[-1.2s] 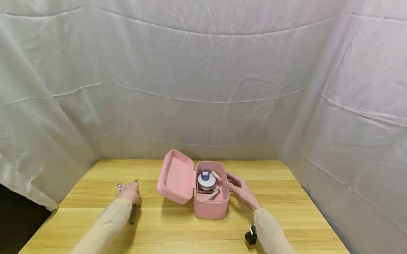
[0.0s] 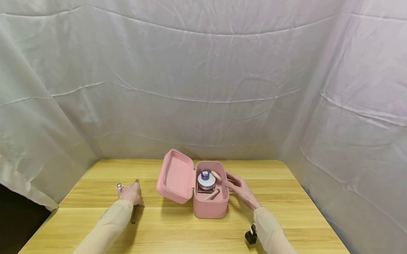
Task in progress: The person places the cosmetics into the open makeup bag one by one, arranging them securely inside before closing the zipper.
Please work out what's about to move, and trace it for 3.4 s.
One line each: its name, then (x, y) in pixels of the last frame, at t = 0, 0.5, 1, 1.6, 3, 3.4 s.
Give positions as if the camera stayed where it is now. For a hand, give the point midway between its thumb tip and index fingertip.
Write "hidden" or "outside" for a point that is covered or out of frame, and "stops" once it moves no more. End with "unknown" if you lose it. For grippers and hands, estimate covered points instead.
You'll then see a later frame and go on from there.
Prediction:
bronze cosmetic pencil: hidden (140, 197) (141, 187) (140, 184) (140, 163) hidden
left hand: (142, 200) (142, 193) (142, 182) (141, 180) (138, 157) unknown

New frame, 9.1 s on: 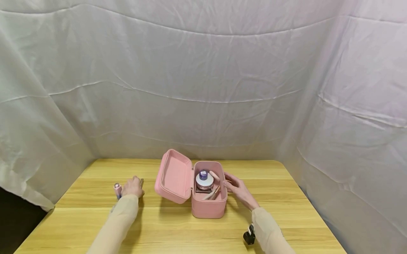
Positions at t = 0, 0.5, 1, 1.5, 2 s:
silver cosmetic pen: (141, 188) (140, 188) (138, 184) (138, 170) hidden
left hand: (140, 188) (137, 186) (137, 178) (137, 164) unknown

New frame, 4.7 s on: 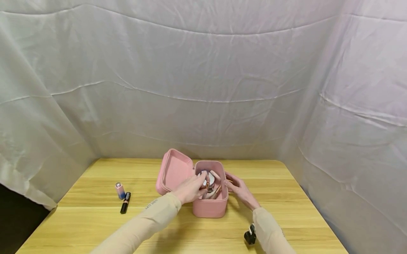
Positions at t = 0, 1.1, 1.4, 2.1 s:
silver cosmetic pen: (208, 186) (215, 193) stops

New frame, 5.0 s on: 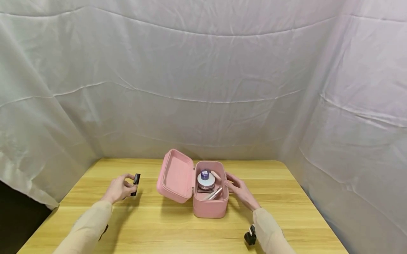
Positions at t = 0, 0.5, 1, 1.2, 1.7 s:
black lipstick tube: (135, 185) (135, 167) (138, 157) (142, 156) (162, 154)
left hand: (137, 184) (138, 167) (138, 152) (140, 148) (162, 148)

